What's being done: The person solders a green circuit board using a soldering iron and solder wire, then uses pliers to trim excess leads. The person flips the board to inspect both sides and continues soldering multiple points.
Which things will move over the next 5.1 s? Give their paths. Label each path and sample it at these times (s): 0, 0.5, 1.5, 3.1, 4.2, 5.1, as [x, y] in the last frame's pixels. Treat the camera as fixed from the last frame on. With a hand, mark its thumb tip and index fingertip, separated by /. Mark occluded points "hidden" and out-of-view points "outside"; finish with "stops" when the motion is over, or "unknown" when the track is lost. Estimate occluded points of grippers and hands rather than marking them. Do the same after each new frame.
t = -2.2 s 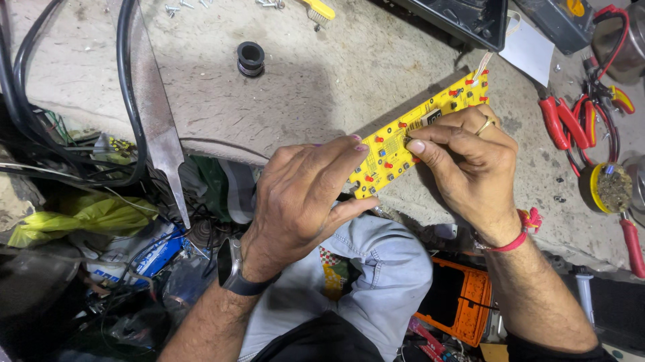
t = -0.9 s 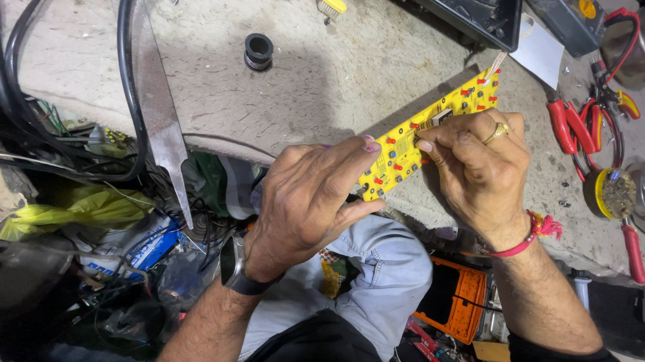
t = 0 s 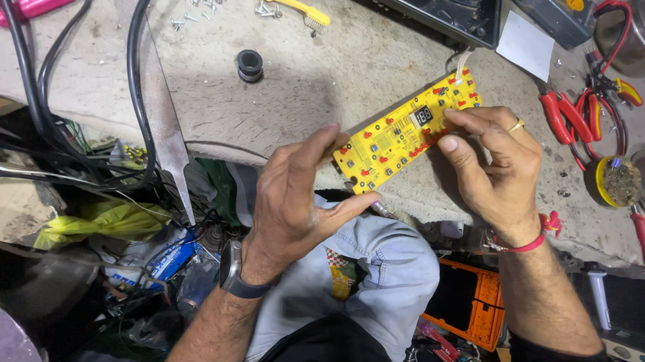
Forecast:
green and yellow circuit board: [407, 132] [419, 142] [435, 143] [425, 92] stops
left hand: [374, 204]/[332, 130] [395, 233]/[364, 135] [365, 189]/[425, 122] [378, 118]/[381, 65] [379, 120]/[389, 67] [378, 118]/[384, 63]
right hand: [440, 137]/[447, 114] [439, 150]/[439, 126] [440, 155]/[443, 132] unknown

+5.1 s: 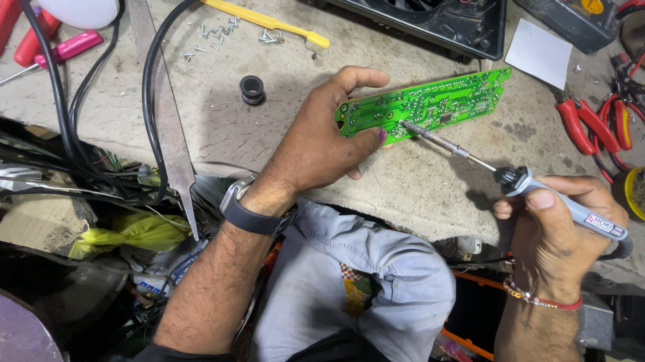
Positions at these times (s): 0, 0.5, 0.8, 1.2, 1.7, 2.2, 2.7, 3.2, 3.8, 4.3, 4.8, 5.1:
green and yellow circuit board: [423, 107] [423, 108] [423, 107] [423, 108] [422, 105] [422, 108] [423, 110] [430, 119] [427, 117] [426, 116] [423, 117] [431, 124]
soldering iron with grey handle: [512, 180] [512, 180] [512, 179] [511, 179] [465, 218] [404, 230] [397, 231] [571, 154] [515, 148] [517, 145] [514, 148] [482, 173]
left hand: [379, 135]/[384, 81] [380, 135]/[382, 80] [380, 135]/[381, 81] [380, 134]/[383, 80] [380, 132]/[382, 78] [380, 136]/[389, 90] [383, 126]/[385, 86] [383, 128]/[385, 89] [384, 123]/[384, 80] [386, 123]/[381, 75] [384, 118]/[375, 68] [384, 120]/[367, 68]
right hand: [541, 188]/[539, 192] [540, 191]/[540, 197] [545, 189]/[541, 192] [545, 193]/[538, 194] [474, 243]/[497, 233] [395, 258]/[414, 249] [391, 258]/[417, 253] [605, 175]/[596, 165] [546, 157]/[541, 157] [550, 157]/[537, 155] [546, 157]/[539, 161] [527, 174]/[519, 174]

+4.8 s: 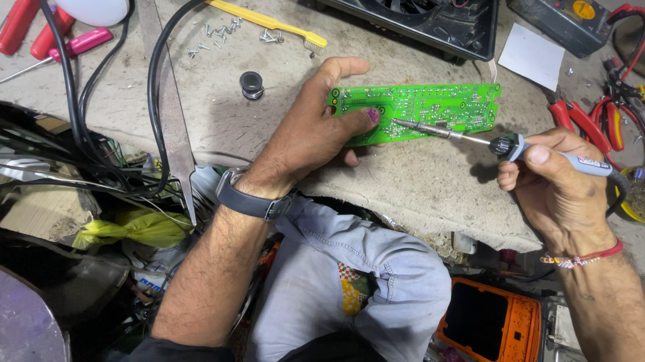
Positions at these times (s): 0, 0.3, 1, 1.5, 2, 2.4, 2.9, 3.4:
green and yellow circuit board: [414, 114] [422, 121] [414, 108] [414, 107] [415, 108] [408, 115] [393, 122] [396, 123]
soldering iron with grey handle: [505, 147] [474, 171] [527, 160] [506, 159] [514, 166] outside outside outside
left hand: [377, 114]/[369, 67] [376, 116]/[362, 67] [372, 122]/[370, 67] [372, 122]/[367, 67] [372, 122]/[368, 68] [364, 139]/[365, 102] [346, 149]/[357, 120] [348, 152]/[361, 118]
right hand: [536, 155]/[530, 159] [517, 171]/[509, 172] [554, 175]/[554, 175] [529, 174]/[533, 168] [548, 180]/[546, 175] outside outside outside

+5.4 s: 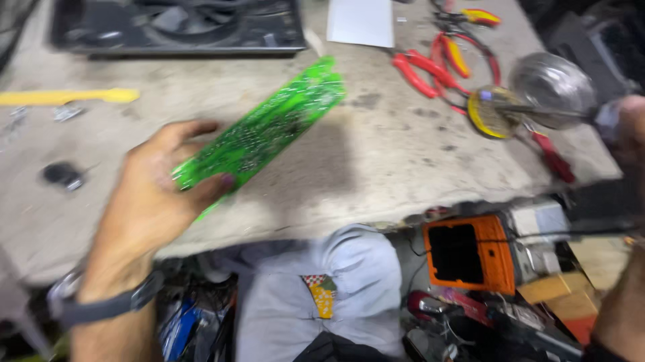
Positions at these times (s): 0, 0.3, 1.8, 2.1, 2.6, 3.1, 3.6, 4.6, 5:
soldering iron with grey handle: [603, 117] [475, 101] [370, 156] [368, 157] [366, 157] [366, 154] [374, 153] [366, 167] [360, 183]
left hand: [227, 183]/[217, 129] [231, 173]/[220, 119] [229, 167]/[211, 108] [230, 167]/[209, 108] [232, 167]/[209, 107] [234, 168]/[209, 105] [236, 169]/[207, 103] [232, 167]/[205, 105] [231, 161]/[203, 104]
right hand: [603, 122]/[605, 126] [493, 149]/[491, 144] [387, 162]/[394, 157] [387, 161]/[395, 157] [382, 159]/[391, 156] [383, 158]/[389, 156] [395, 150]/[397, 153] [380, 172]/[390, 161] [374, 193]/[387, 176]

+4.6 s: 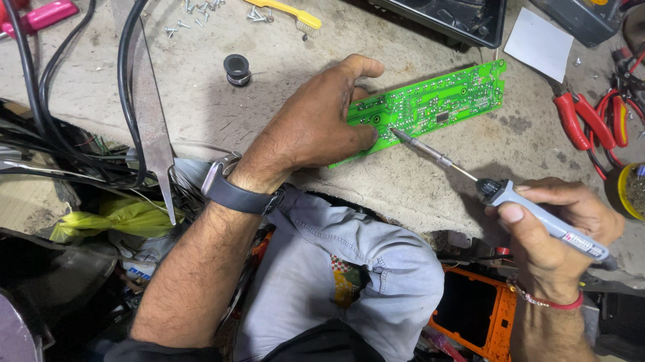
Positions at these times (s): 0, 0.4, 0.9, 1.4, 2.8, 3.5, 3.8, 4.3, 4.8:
soldering iron with grey handle: [493, 191] [475, 203] [536, 189] [575, 156] [530, 88] [504, 81] [501, 82] [507, 86] [506, 86]
left hand: [369, 134]/[374, 66] [371, 128]/[373, 65] [374, 128]/[369, 81] [253, 86]/[221, 37] [383, 260]/[388, 226] [383, 281]/[385, 261] [383, 280]/[383, 264] [365, 134]/[367, 123] [352, 141]/[357, 132]
right hand: [510, 202]/[522, 196] [487, 219]/[508, 209] [568, 209]/[571, 203] [590, 198]/[591, 182] [580, 70]/[547, 96] [544, 49]/[534, 85] [542, 48]/[530, 83] [543, 50]/[536, 87] [541, 53]/[537, 84]

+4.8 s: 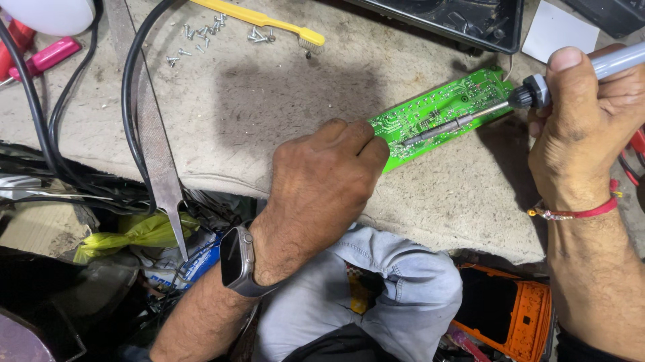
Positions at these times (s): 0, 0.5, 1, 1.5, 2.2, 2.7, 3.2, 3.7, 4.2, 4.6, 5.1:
soldering iron with grey handle: [527, 95] [529, 95] [537, 117] [537, 117] [537, 124] [538, 117] [540, 117] [559, 113] [538, 111] stops
left hand: [363, 164]/[368, 154] [363, 164]/[367, 158] [363, 164]/[367, 161] [363, 162]/[362, 172] [370, 167]/[370, 167] [375, 164]/[369, 168] [367, 158]/[363, 159] [366, 154]/[368, 150] [368, 157]/[369, 155] [371, 158]/[369, 159] [374, 162]/[370, 165]
right hand: [567, 59]/[562, 91] [569, 62]/[561, 95] [586, 94]/[578, 111] [585, 96]/[574, 110] [595, 102]/[577, 112] [600, 99]/[585, 116] [602, 97]/[586, 115] [619, 99]/[590, 118] [601, 87]/[586, 102] [594, 87]/[581, 108] [592, 84]/[582, 100]

